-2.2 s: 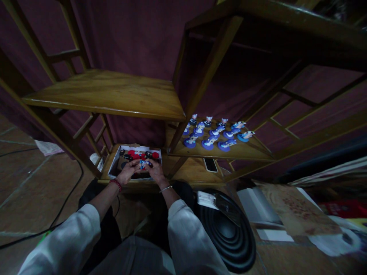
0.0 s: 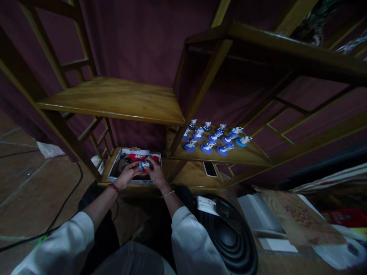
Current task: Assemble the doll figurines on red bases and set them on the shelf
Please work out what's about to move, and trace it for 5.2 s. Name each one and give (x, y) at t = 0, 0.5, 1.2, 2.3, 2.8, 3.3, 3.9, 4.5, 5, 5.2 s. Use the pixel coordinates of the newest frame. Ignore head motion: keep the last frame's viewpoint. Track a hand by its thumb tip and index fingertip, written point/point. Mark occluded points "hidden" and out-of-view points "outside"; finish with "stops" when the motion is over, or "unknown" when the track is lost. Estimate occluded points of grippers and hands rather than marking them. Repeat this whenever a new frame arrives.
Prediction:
small white and purple figurine on a light blue base: (144, 164) (147, 166) (154, 168) (169, 178) (180, 179) (190, 181) (208, 181) (221, 181) (228, 179) (233, 178)
left hand: (143, 167)/(142, 163) (144, 168)/(144, 166) (152, 172)/(151, 165) (171, 185)/(168, 176) (182, 186)/(178, 177) (192, 185)/(188, 180) (207, 189)/(208, 181) (219, 188)/(218, 181) (226, 186)/(225, 179) (229, 185)/(230, 178)
right hand: (145, 167)/(145, 159) (147, 168)/(147, 162) (155, 170)/(154, 164) (171, 180)/(171, 171) (182, 181)/(182, 175) (192, 183)/(191, 180) (210, 184)/(208, 181) (225, 185)/(221, 180) (229, 188)/(227, 178) (232, 187)/(232, 178)

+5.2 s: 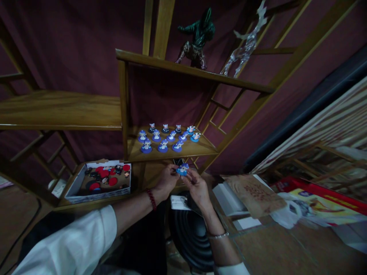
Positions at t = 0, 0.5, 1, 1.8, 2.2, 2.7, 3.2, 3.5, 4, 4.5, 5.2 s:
small white and purple figurine on a light blue base: (183, 169) (192, 162) (198, 149) (192, 143) stops
left hand: (180, 175)/(180, 170) (187, 170)/(189, 161) (197, 169)/(198, 153) (197, 162)/(201, 151) (197, 161)/(201, 151) (198, 162)/(201, 151) (195, 163)/(196, 151) (192, 164)/(195, 152) (191, 162)/(196, 151) (191, 164)/(195, 152) (188, 165)/(195, 158)
right hand: (182, 177)/(184, 169) (190, 168)/(192, 162) (196, 155)/(198, 150) (192, 149)/(193, 144) (193, 149)/(192, 144) (194, 150)/(193, 141) (192, 148)/(192, 141) (192, 145)/(191, 138) (192, 144)/(189, 140) (193, 146)/(191, 136) (198, 148)/(194, 144)

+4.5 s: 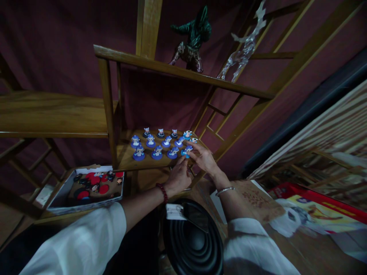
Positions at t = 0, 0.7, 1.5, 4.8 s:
left hand: (186, 172)/(191, 159) (182, 174)/(190, 166) (164, 183)/(171, 177) unknown
right hand: (188, 153)/(186, 142) (194, 156)/(189, 151) (170, 177)/(166, 174) (105, 194)/(106, 193)

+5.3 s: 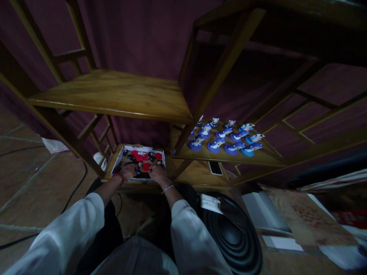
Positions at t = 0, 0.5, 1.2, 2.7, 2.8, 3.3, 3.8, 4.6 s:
round light blue figurine base: (138, 173) (138, 173) (144, 172) (149, 167) stops
left hand: (135, 175)/(137, 172) (141, 174)/(144, 171) (143, 171)/(144, 170) (141, 169)/(145, 167) (140, 167)/(144, 165) (139, 162)/(142, 160) (141, 162)/(143, 157) (140, 159)/(144, 157)

